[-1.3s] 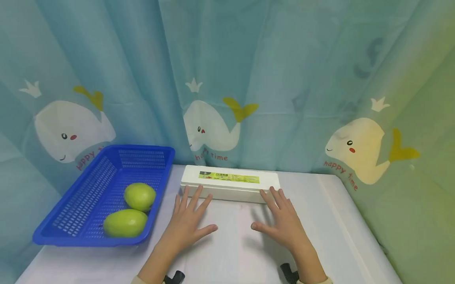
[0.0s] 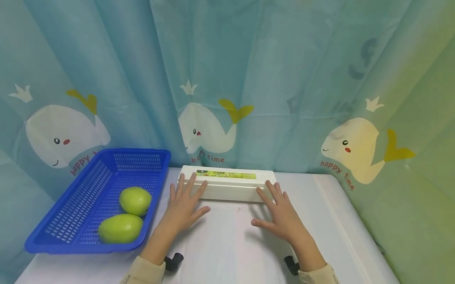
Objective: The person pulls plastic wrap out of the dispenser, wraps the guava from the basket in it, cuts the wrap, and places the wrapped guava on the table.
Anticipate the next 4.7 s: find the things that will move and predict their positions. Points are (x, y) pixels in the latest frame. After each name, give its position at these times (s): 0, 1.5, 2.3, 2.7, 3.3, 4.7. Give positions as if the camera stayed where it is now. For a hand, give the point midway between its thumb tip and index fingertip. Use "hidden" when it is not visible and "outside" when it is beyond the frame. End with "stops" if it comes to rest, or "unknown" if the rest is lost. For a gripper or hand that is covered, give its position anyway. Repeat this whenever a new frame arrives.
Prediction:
left hand: (207, 196) (209, 177) (211, 172) (210, 174) (210, 177) (207, 177)
right hand: (254, 206) (250, 193) unknown

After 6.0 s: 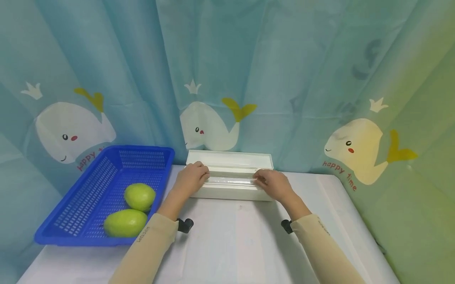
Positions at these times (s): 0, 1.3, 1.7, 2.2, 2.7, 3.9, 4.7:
clear plastic wrap sheet: (231, 181) (231, 176) (230, 174) (231, 172) (231, 170) (231, 167) (231, 165)
left hand: (208, 176) (196, 168) (195, 166) (195, 161) (194, 158) (192, 153) (189, 149)
right hand: (254, 181) (264, 175) (264, 171) (265, 165) (267, 160) (270, 154) (273, 151)

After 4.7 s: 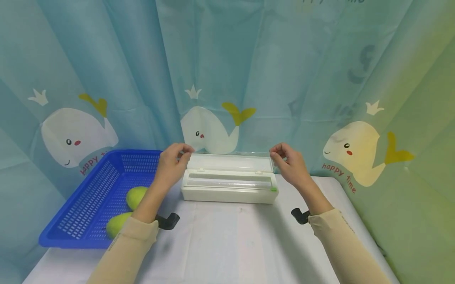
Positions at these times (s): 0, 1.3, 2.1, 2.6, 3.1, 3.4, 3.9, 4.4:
left hand: (190, 152) (187, 150) (185, 150) (185, 148) (185, 145) (184, 145) stops
right hand: (272, 153) (274, 152) (277, 151) (280, 149) (281, 148) (282, 146) (284, 146) (286, 146)

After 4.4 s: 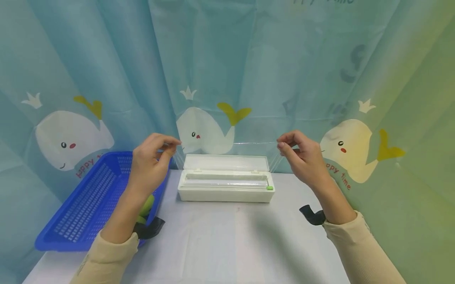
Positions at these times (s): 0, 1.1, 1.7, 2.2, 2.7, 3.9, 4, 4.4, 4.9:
clear plastic wrap sheet: (227, 161) (226, 167) (221, 197) (217, 208) (218, 218) (218, 231) stops
left hand: (176, 144) (169, 155) (156, 214) (151, 232) (165, 255) (180, 275) (180, 275) (181, 273) (178, 261)
right hand: (280, 144) (284, 156) (280, 222) (262, 245) (268, 258) (256, 271) (258, 276) (257, 275) (245, 253)

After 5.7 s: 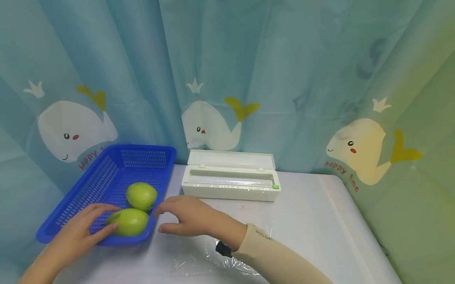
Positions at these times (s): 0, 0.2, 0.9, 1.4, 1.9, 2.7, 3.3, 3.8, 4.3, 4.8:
green oval guava: (128, 222) (128, 222) (126, 221) (122, 219) (127, 209) (176, 207) (210, 213) (228, 219) (228, 225) (229, 228)
left hand: (118, 220) (120, 219) (124, 218) (122, 215) (127, 207) (175, 206) (210, 212) (227, 218) (228, 225) (229, 227)
right hand: (155, 225) (136, 221) (127, 220) (126, 217) (134, 210) (185, 213) (218, 220) (236, 223) (236, 231) (237, 233)

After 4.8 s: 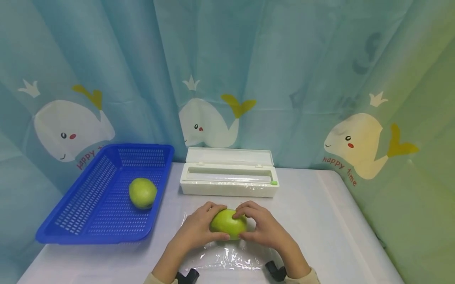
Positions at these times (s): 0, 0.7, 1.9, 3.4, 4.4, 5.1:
clear plastic wrap sheet: (225, 245) (225, 245) (225, 245) (226, 240) (224, 227) (225, 225)
left hand: (228, 224) (229, 225) (218, 212) (172, 270) (177, 235) (236, 229)
right hand: (236, 229) (237, 229) (240, 220) (269, 276) (272, 233) (263, 222)

